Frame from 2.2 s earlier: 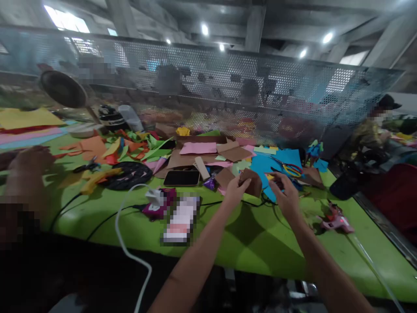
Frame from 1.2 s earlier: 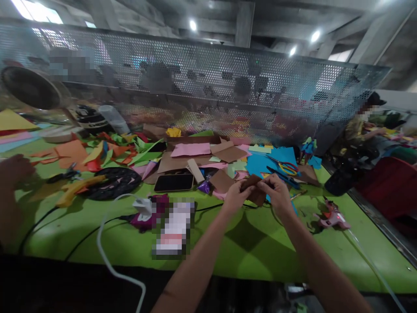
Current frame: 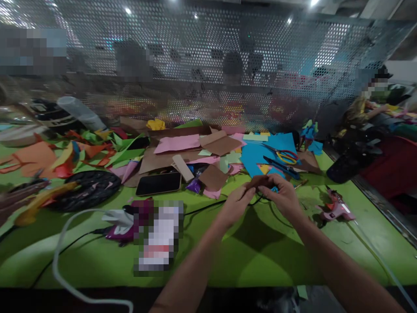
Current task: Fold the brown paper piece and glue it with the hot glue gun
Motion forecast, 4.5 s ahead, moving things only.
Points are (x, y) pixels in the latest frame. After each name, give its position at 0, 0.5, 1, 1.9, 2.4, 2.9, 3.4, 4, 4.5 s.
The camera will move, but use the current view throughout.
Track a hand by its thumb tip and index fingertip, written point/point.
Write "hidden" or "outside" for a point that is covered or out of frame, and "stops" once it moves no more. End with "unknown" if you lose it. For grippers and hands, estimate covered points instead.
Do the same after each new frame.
left hand: (255, 189)/(260, 187) (254, 190)/(259, 178) (257, 193)/(256, 176) (253, 189)/(254, 197) (255, 189)/(259, 182) (252, 191)/(258, 180) (247, 187)/(254, 182) (248, 188)/(247, 192) (253, 189)/(258, 184)
right hand: (259, 186)/(266, 190) (259, 188)/(266, 195) (260, 186)/(260, 193) (270, 178)/(264, 181) (268, 181)/(263, 184) (264, 184)/(263, 190) (268, 180)/(264, 181) (267, 182)/(262, 181) (265, 185)/(258, 186)

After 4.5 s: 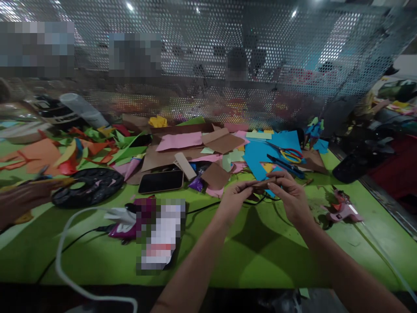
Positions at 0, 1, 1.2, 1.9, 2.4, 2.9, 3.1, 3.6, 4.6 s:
left hand: (257, 188)/(262, 183) (254, 185)/(254, 199) (254, 186)/(252, 198) (254, 185)/(252, 197) (258, 188)/(259, 192) (253, 182)/(253, 195) (255, 182)/(258, 192) (259, 186)/(263, 180) (261, 187)/(264, 199)
right hand: (269, 184)/(263, 185) (271, 182)/(264, 184) (272, 181)/(266, 186) (270, 184)/(268, 185) (270, 181)/(270, 186) (260, 191)/(259, 191) (261, 190)/(259, 191) (263, 186)/(262, 189) (275, 178)/(273, 181)

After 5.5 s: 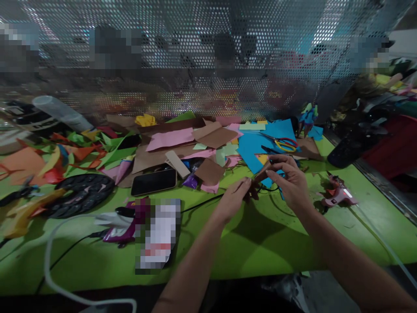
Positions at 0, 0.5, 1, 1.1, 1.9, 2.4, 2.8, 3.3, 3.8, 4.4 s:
left hand: (253, 181)/(255, 192) (254, 181)/(255, 194) (252, 181)/(254, 193) (253, 183)/(254, 193) (255, 185)/(253, 196) (256, 190)/(256, 199) (253, 192)/(253, 198) (255, 186)/(252, 196) (254, 183)/(254, 195) (255, 182)/(253, 193)
right hand: (268, 171)/(267, 173) (264, 173)/(264, 175) (262, 176)/(262, 175) (261, 176)/(262, 176) (265, 173)/(266, 178) (266, 175)/(267, 182) (266, 174)/(266, 180) stops

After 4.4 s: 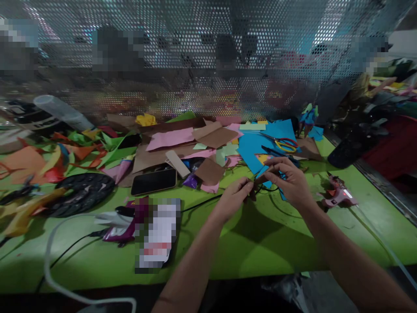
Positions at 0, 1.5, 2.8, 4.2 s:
left hand: (255, 182)/(253, 193) (257, 185)/(264, 176) (249, 180)/(250, 188) (249, 180)/(249, 187)
right hand: (267, 172)/(265, 177) (256, 185)/(256, 186) (264, 174)/(262, 177) (261, 176)/(260, 180)

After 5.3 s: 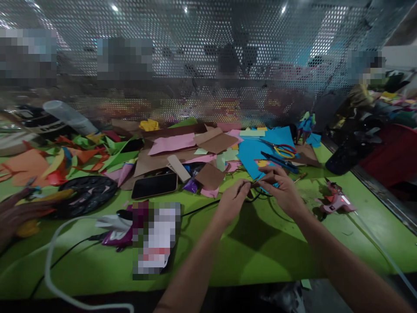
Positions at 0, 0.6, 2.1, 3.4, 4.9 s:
brown paper piece: (254, 186) (257, 184) (257, 183) (253, 189) (256, 210)
left hand: (249, 183)/(251, 191) (250, 187)/(249, 198) (249, 185)/(248, 196) (251, 190)/(249, 196) (247, 209)/(246, 223)
right hand: (260, 181)/(259, 186) (259, 181)/(266, 185) (266, 173)/(260, 174) (257, 185)/(259, 185) (258, 216)/(258, 206)

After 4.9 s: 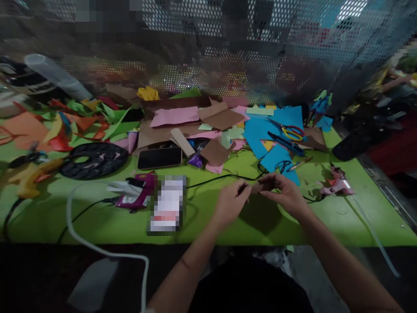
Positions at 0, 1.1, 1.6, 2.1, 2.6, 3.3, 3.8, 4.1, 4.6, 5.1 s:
brown paper piece: (258, 187) (258, 201) (259, 201) (254, 204) (250, 203) (251, 199) (238, 200) stops
pink hot glue gun: (338, 183) (338, 183) (338, 183) (337, 182) (340, 184) (351, 167) (399, 155) outside outside outside
left hand: (250, 185)/(248, 198) (242, 218)/(248, 208) (243, 225)/(249, 209) (243, 220)/(247, 211) (244, 221)/(248, 208) (248, 207)/(251, 192) (284, 196)/(281, 189) (287, 182)/(284, 184) (274, 155)/(276, 156) (258, 158)/(264, 154)
right hand: (260, 193)/(261, 184) (267, 211)/(263, 214) (269, 216)/(266, 215) (340, 187)/(340, 181) (332, 186)/(339, 186) (349, 177)/(356, 173) (392, 161)/(393, 161) outside outside outside

